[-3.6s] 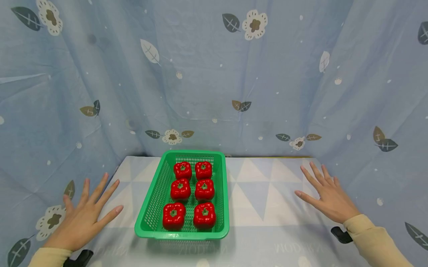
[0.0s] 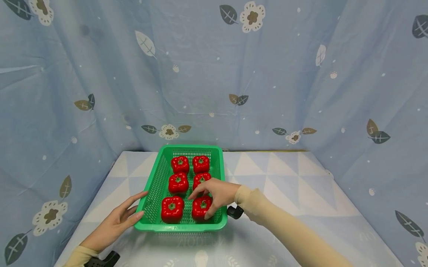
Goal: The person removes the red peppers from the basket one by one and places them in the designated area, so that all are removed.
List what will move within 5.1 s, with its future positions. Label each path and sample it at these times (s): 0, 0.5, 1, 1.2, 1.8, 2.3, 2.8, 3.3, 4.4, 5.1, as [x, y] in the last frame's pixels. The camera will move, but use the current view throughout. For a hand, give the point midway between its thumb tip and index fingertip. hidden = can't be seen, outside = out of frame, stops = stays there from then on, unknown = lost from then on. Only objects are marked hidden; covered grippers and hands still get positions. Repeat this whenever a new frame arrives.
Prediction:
red bell pepper: [203, 208] [202, 209] [202, 208] [202, 203] [209, 177] [222, 156] [233, 150] [238, 153] [237, 164] [236, 164]
right hand: [194, 210] [195, 212] [195, 210] [195, 206] [202, 178] [216, 155] [227, 147] [234, 150] [232, 159] [232, 159]

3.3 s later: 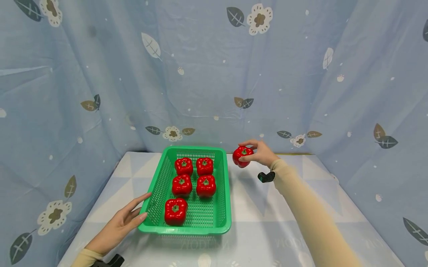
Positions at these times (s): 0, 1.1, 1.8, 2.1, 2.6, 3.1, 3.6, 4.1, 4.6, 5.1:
red bell pepper: [243, 156] [241, 167] stops
right hand: [238, 152] [236, 162] [236, 162] [236, 161] [236, 162] [237, 159] [233, 150] [218, 157] [208, 167] [203, 174]

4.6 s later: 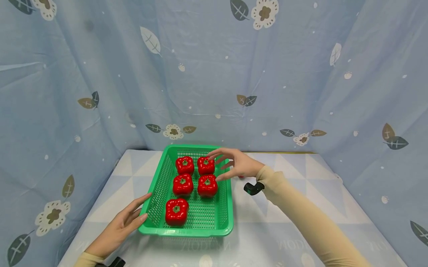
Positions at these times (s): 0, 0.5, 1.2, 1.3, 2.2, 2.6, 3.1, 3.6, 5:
red bell pepper: [207, 186] [207, 186] [207, 186] [207, 186] [207, 186] [208, 186] [208, 186] [207, 185] [218, 162]
right hand: [210, 168] [205, 175] [202, 180] [202, 181] [199, 186] [201, 187] [201, 186] [199, 185] [212, 160]

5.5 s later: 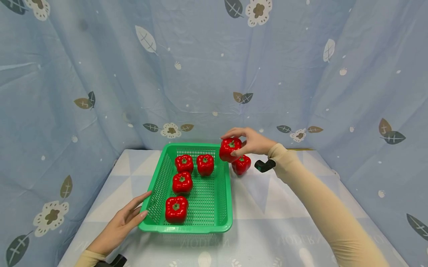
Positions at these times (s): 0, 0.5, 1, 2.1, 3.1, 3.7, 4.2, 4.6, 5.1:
red bell pepper: [231, 149] [249, 146] [258, 152] [263, 168] stops
right hand: [225, 147] [243, 143] [253, 148] [257, 164] [257, 167] [257, 167] [257, 164] [256, 160] [247, 155]

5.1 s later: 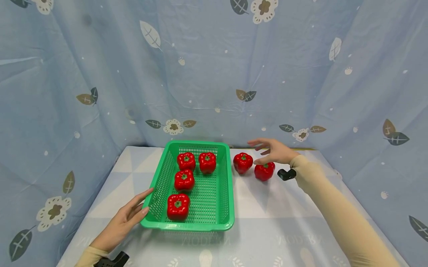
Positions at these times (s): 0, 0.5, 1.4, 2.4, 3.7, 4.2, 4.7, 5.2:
right hand: [249, 153] [235, 148] [213, 148] [202, 156] [199, 161] stops

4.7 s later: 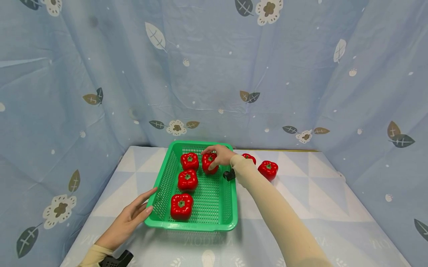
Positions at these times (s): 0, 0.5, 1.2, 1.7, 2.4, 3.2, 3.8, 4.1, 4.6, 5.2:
red bell pepper: [211, 163] [210, 163] [215, 155] [226, 151] [242, 146] [270, 148] [289, 154] [293, 158] [295, 167] [293, 175]
right hand: [203, 162] [203, 161] [208, 154] [218, 148] [236, 144] [265, 145] [284, 150] [288, 155] [290, 163] [288, 171]

